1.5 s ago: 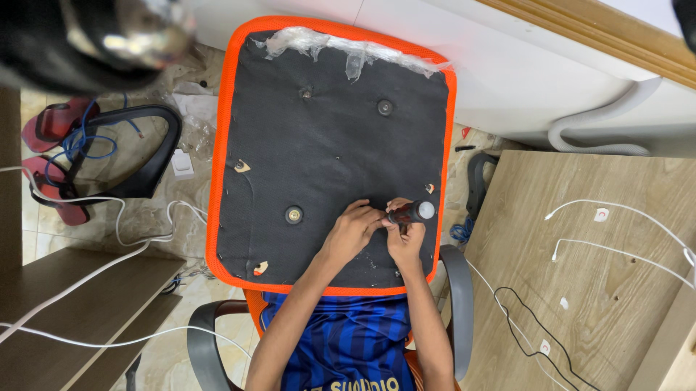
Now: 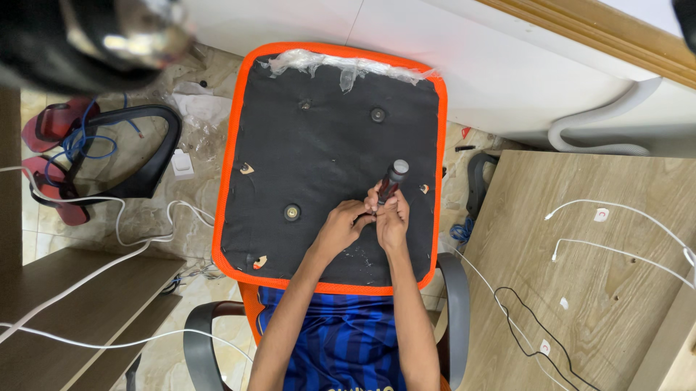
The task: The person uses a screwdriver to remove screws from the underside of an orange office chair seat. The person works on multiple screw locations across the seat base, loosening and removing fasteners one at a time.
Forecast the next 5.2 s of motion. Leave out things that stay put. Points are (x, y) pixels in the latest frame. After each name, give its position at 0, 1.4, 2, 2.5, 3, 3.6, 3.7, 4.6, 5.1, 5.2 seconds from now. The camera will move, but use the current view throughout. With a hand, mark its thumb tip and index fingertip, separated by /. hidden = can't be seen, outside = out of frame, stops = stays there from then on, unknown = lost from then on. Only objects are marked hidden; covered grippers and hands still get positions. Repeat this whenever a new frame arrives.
right hand: (394, 196)/(376, 187) (390, 203)/(385, 191) (384, 203)/(376, 190) (390, 202)/(382, 191) (386, 200)/(373, 189) (388, 197)/(372, 188) (376, 208)/(375, 187) (393, 196)/(378, 188) (388, 201)/(377, 185) (383, 198)/(383, 187)

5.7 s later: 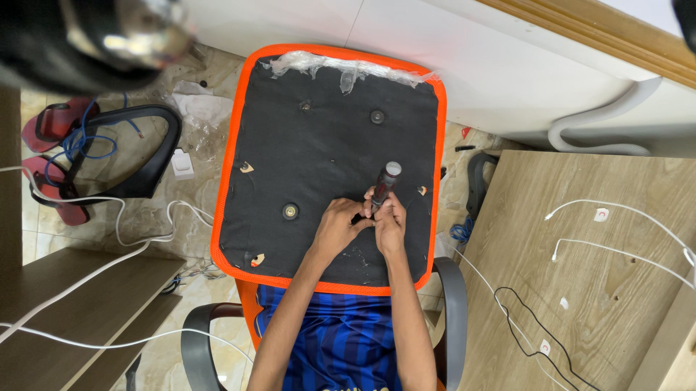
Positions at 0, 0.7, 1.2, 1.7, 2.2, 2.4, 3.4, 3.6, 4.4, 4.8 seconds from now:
dark red and black screwdriver: (385, 186) (392, 184) (394, 180) (393, 180) (397, 179) (394, 182) (397, 184) (399, 180) (387, 178) (399, 174)
right hand: (388, 200)/(372, 191) (392, 199)/(376, 191) (386, 204)/(382, 186) (380, 200)/(380, 188) (388, 198)/(384, 184) (385, 199)/(383, 189) (380, 201)/(385, 189) (393, 197)/(382, 187) (382, 207)/(382, 184) (385, 203)/(392, 183)

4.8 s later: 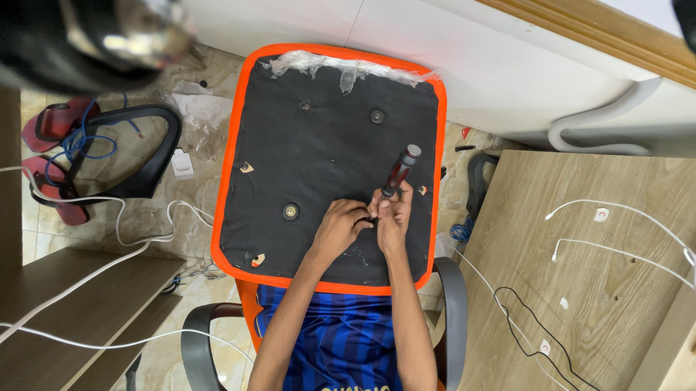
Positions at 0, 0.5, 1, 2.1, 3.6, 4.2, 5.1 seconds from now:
dark red and black screwdriver: (399, 173) (399, 176) (389, 176) (387, 181) (397, 173) (384, 162) (337, 164)
orange chair seat with black underside: (333, 169) (332, 170) (333, 170) (333, 169) (346, 168) (364, 166) (357, 165)
left hand: (371, 225)/(369, 214) (374, 228)/(366, 212) (374, 225)/(365, 211) (371, 225)/(372, 215) (321, 213)/(315, 208) (302, 206)/(290, 198) (303, 194)/(307, 186)
right hand: (385, 202)/(392, 182) (385, 197)/(383, 183) (384, 202)/(374, 184) (385, 197)/(374, 185) (392, 190)/(383, 186) (378, 182)/(369, 178) (321, 183)/(322, 167)

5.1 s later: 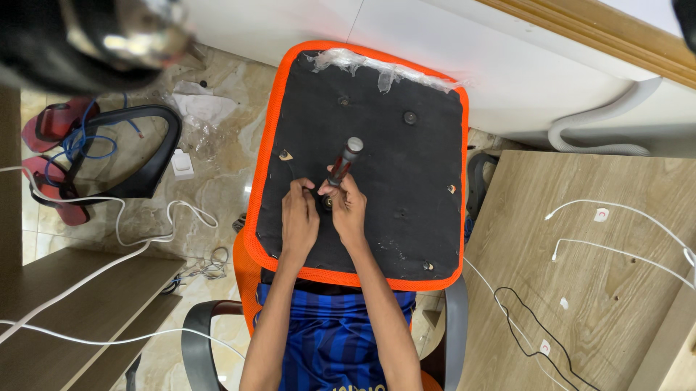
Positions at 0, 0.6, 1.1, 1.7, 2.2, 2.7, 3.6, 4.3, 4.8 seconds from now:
dark red and black screwdriver: (343, 165) (359, 168) (353, 171) (357, 170) (354, 170) (344, 170) (349, 165) (353, 166) (358, 171)
left hand: (309, 194)/(313, 185) (310, 190)/(312, 182) (318, 192)/(322, 186) (327, 202)/(331, 196) stops
right hand: (327, 183)/(328, 167) (337, 183)/(339, 168) (337, 185)/(338, 170) (338, 183)/(342, 169) (350, 185)/(333, 175) (339, 186)/(333, 171) (332, 183)/(333, 170) (328, 187)/(338, 170) (339, 186)/(343, 166)

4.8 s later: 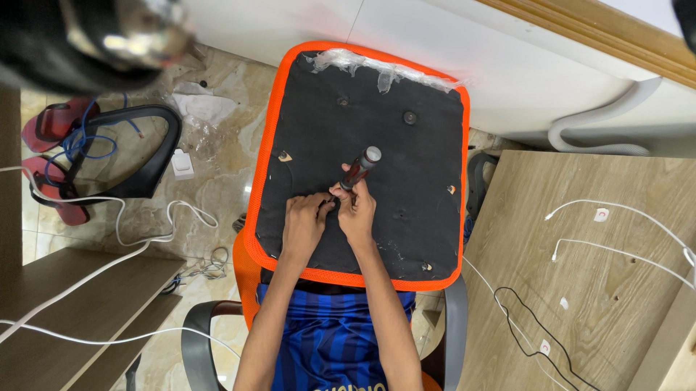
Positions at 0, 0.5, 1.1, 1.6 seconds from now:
right hand: (339, 186)/(343, 165) (330, 189)/(333, 186) (339, 189)/(333, 183) (334, 198)/(336, 192)

